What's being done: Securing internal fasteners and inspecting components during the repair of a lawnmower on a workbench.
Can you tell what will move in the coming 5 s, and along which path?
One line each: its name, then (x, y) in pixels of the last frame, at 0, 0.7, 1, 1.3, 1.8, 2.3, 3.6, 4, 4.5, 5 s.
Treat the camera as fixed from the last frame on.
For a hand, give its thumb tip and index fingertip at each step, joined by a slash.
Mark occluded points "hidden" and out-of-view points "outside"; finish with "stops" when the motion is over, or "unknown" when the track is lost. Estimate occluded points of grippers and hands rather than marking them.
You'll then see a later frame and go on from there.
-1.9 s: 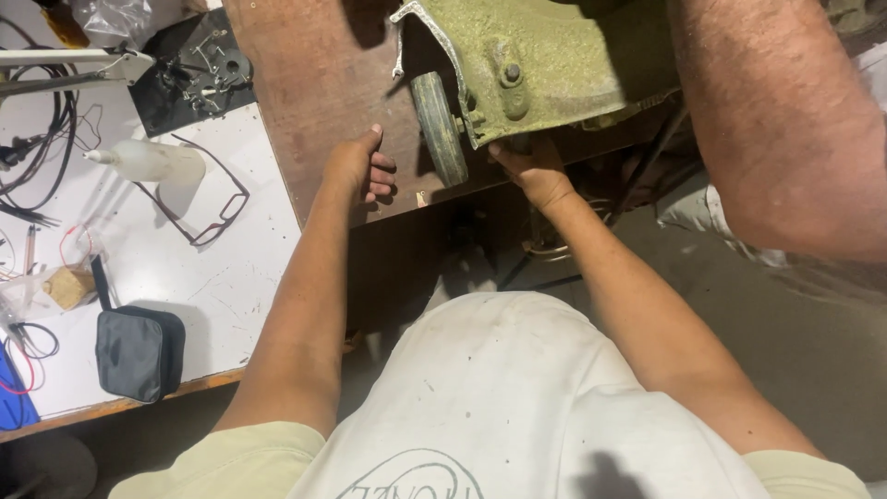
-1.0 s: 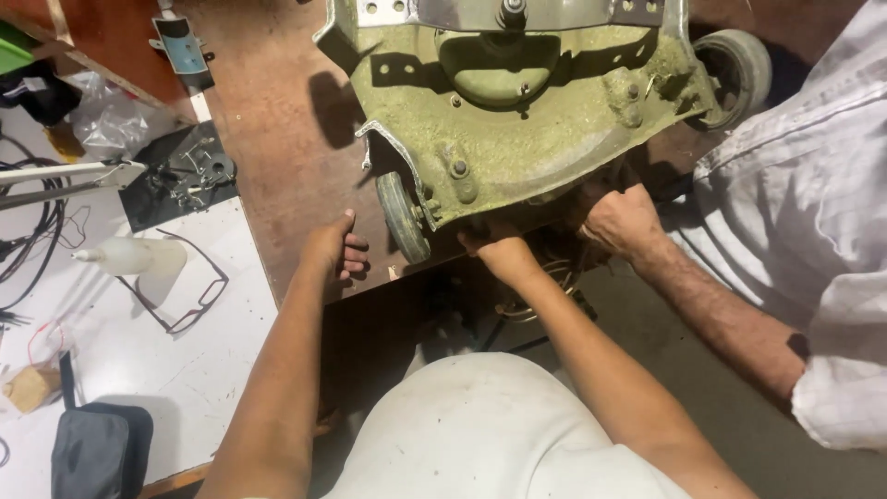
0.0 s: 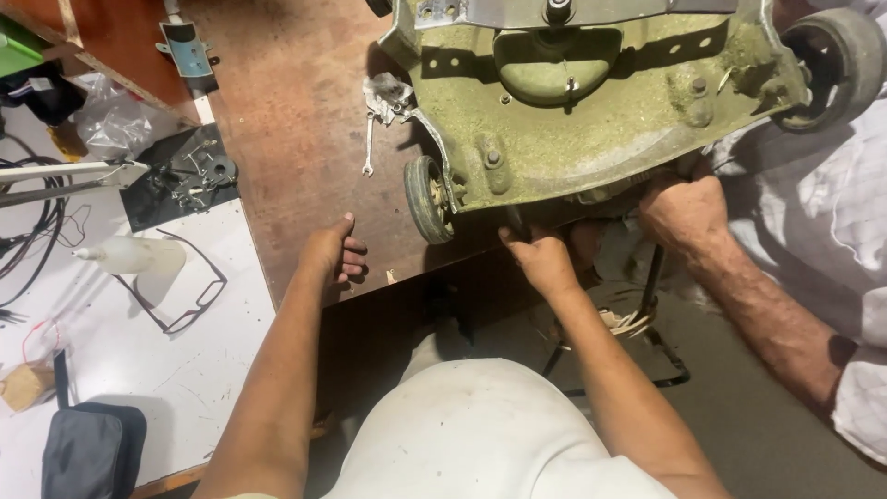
green lawnmower: (568, 80) (546, 89) (514, 95) (509, 93) (497, 91) (478, 112) (494, 119) (489, 120) stops
left hand: (351, 218)/(365, 247) (348, 217)/(361, 248) (350, 214)/(362, 250) (348, 218)/(362, 247) (350, 232)/(360, 258) (369, 242)/(375, 261) stops
right hand: (504, 235)/(515, 254) (616, 328)/(623, 326) (668, 360)/(716, 329) (630, 290)/(633, 276) (560, 250)/(564, 244) (621, 377)/(630, 361) (638, 378)/(642, 368) (633, 373)/(640, 363) (628, 378)/(639, 363) (628, 380)/(640, 359)

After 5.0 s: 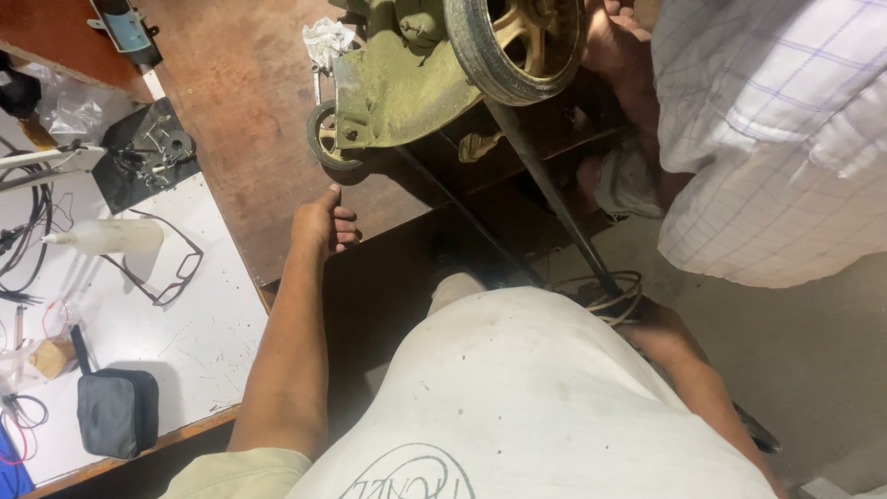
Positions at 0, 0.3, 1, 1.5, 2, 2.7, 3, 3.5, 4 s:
green lawnmower: (432, 50) (433, 51) (432, 50) (434, 51) (434, 51) (432, 51) (361, 112) (459, 65) (450, 62)
right hand: (601, 320)/(621, 299) (599, 319)/(623, 298) (602, 321)/(619, 311) (611, 326)/(625, 311) (615, 324)/(629, 306) (611, 324)/(623, 309) (615, 328)/(625, 316) (614, 327)/(618, 318) (612, 319)/(617, 315)

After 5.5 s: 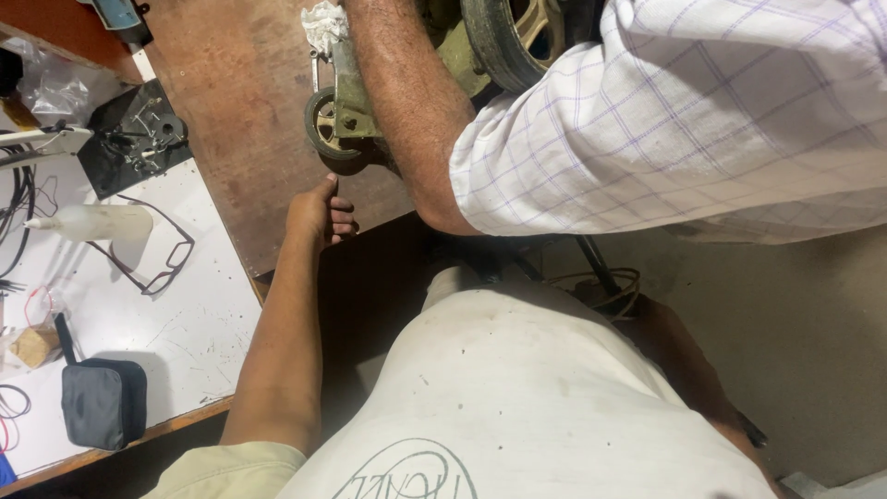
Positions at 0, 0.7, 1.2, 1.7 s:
green lawnmower: (455, 53) (456, 51) (460, 47) (474, 43)
right hand: (629, 331)/(633, 333) (629, 348)/(635, 351) (625, 351)/(632, 356) (612, 329)/(618, 336)

